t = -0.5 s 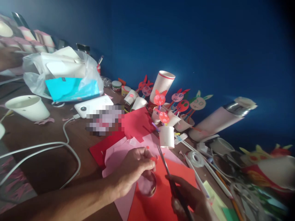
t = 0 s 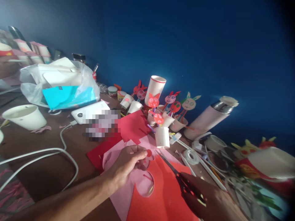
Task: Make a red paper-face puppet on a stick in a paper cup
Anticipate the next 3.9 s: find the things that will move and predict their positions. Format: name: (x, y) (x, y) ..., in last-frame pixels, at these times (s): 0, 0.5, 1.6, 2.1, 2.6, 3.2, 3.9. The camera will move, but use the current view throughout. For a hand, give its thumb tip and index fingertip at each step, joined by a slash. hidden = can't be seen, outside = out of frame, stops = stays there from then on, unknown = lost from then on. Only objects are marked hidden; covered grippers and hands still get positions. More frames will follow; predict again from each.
black-handled scissors: (179, 176) (174, 180) (183, 170) stops
small red paper cutout: (149, 153) (147, 152) (160, 175) (162, 183) (162, 182) (161, 177) hidden
left hand: (148, 153)/(147, 154) (148, 151)/(144, 156) (163, 173)/(157, 174) (163, 182)/(161, 182) (165, 182)/(160, 185) (162, 176)/(156, 179) (158, 188)/(149, 188)
right hand: (186, 191)/(179, 176) (189, 193)/(180, 185) (172, 179)/(169, 179) (166, 183)/(164, 188) (164, 183)/(164, 187) (190, 177)/(186, 179) (212, 184)/(204, 183)

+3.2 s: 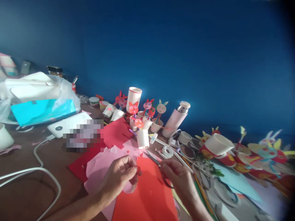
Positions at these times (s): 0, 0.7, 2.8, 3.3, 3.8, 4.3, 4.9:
small red paper cutout: (138, 169) hidden hidden (133, 157) hidden hidden hidden
roll of clear tape: (168, 151) (168, 151) (168, 151) (168, 151) (168, 151) (166, 151) (132, 159)
left hand: (138, 168)/(135, 172) (135, 177)/(129, 181) unknown
right hand: (161, 164)/(159, 168) (178, 168)/(175, 170) (127, 151)/(122, 150) (191, 153)/(194, 147) (184, 157)/(179, 161) (168, 154)/(168, 146) (137, 167)/(132, 152)

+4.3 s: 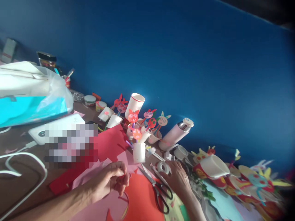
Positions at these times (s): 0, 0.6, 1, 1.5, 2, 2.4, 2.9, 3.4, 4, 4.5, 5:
small red paper cutout: hidden hidden hidden hidden hidden hidden (121, 173) (122, 172) (122, 174) (122, 170) (121, 166)
roll of clear tape: (163, 168) (128, 185) (117, 201) (121, 203) stops
left hand: (124, 172)/(123, 173) (122, 166)/(125, 167) (128, 177)/(133, 175) (127, 174)/(123, 181) (121, 159)/(118, 165) (126, 166)/(124, 173) (123, 166)/(129, 163) (125, 171)/(129, 160) (126, 174)/(129, 165) (125, 166)/(123, 171) (124, 164)/(121, 168)
right hand: (165, 172)/(165, 163) (132, 194)/(128, 175) (119, 208)/(116, 184) (122, 209)/(121, 184) (120, 211)/(122, 191) (128, 172)/(128, 173) (137, 167)/(135, 172) (134, 169)/(133, 169) (133, 171)/(136, 165) (149, 165)/(155, 153) (166, 181)/(171, 168)

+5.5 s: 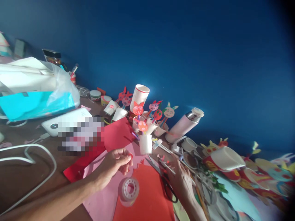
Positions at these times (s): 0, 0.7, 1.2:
white stick: (168, 168) (139, 164) (139, 166)
left hand: (135, 157)/(131, 162) (136, 165)/(138, 164) (138, 163)/(135, 163)
right hand: (170, 166)/(171, 153) (147, 171)/(152, 155) (144, 172)/(145, 157)

